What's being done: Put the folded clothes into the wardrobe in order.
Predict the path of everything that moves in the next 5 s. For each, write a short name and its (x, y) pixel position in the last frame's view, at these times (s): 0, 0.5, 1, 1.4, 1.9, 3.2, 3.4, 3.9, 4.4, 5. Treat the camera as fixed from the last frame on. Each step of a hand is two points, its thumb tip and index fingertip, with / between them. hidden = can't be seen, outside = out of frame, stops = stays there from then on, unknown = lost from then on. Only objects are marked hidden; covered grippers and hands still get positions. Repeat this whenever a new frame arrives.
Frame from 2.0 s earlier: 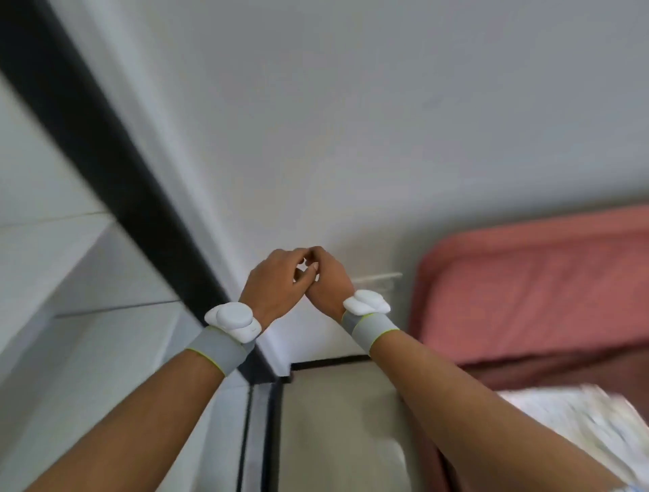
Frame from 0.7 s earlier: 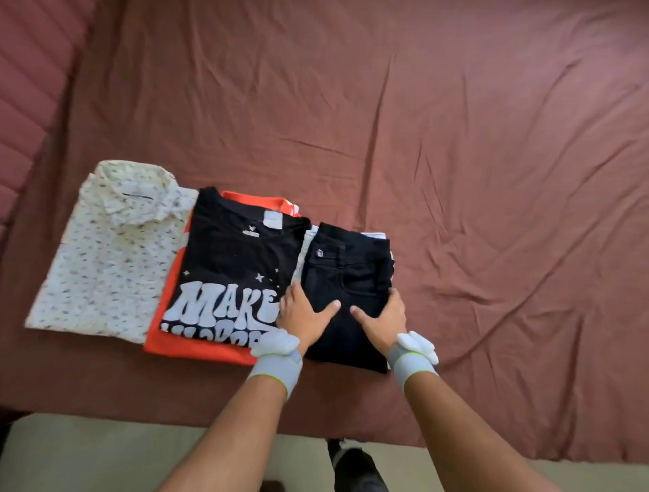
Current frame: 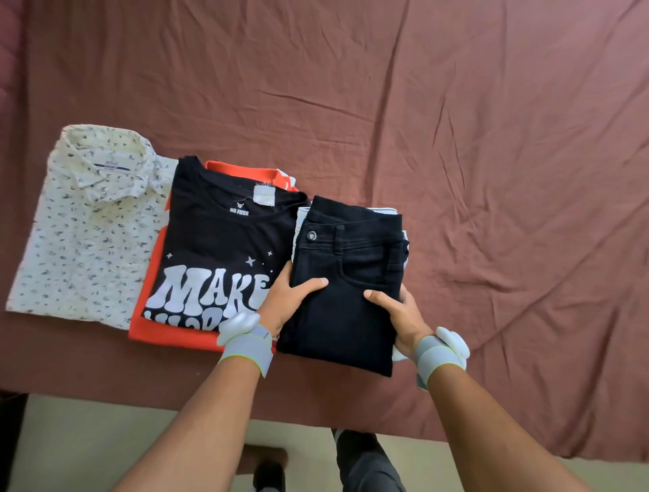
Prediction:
folded stack of black jeans and white garment: (345, 284) (308, 316) outside hidden hidden hidden hidden hidden hidden hidden
left hand: (328, 282)/(317, 265) (242, 298)/(277, 317) outside unknown
right hand: (363, 297)/(367, 283) (330, 332)/(328, 301) outside unknown

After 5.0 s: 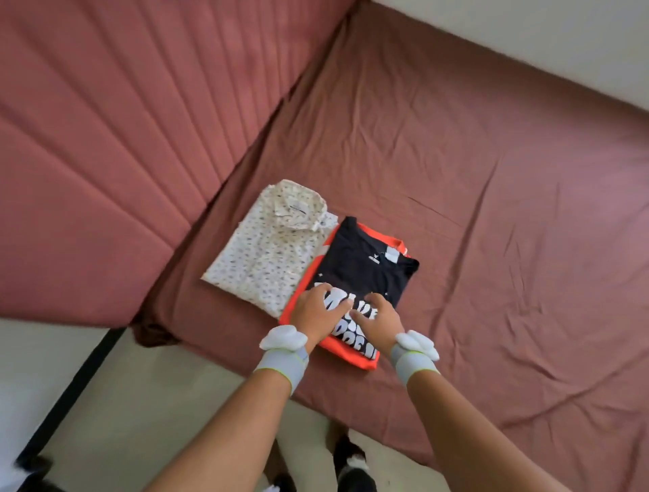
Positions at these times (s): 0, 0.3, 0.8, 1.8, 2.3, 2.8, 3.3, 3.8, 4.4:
folded stack of black and orange T-shirts: (355, 286) (357, 288) (362, 297) (300, 301) outside hidden hidden hidden hidden
left hand: (353, 303)/(336, 292) (334, 309)/(299, 290) (342, 323)/(329, 323) (279, 328)/(274, 308) outside unknown
right hand: (350, 312)/(361, 301) (360, 320)/(390, 316) (369, 336)/(374, 331) (317, 329)/(312, 307) outside unknown

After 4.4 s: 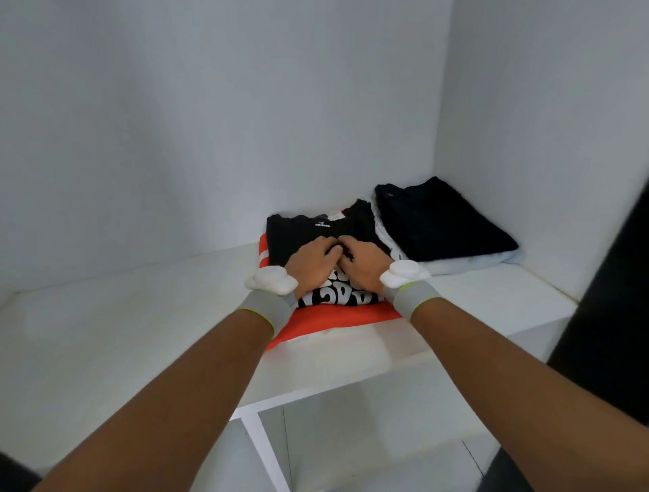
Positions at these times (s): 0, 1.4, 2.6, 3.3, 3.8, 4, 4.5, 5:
folded white patterned shirt: hidden hidden hidden hidden outside (383, 283) (169, 318) (181, 289)

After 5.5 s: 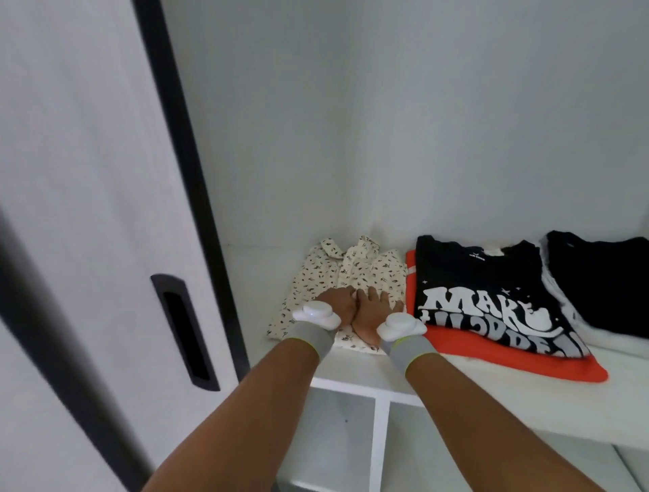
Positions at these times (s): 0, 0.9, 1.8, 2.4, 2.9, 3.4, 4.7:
light wood sliding wardrobe door: (107, 243) (107, 243) (139, 268) (189, 282) (247, 291) (293, 290) (471, 286)
left hand: (351, 296)/(348, 298) (183, 314)/(179, 274) (233, 343)/(236, 336) (308, 388)/(307, 343) (425, 450)/(417, 362) (448, 402)/(431, 311) outside
right hand: (355, 306)/(360, 291) (197, 304)/(188, 270) (195, 346)/(213, 331) (306, 369)/(307, 349) (451, 425)/(456, 367) (449, 404)/(465, 317) outside

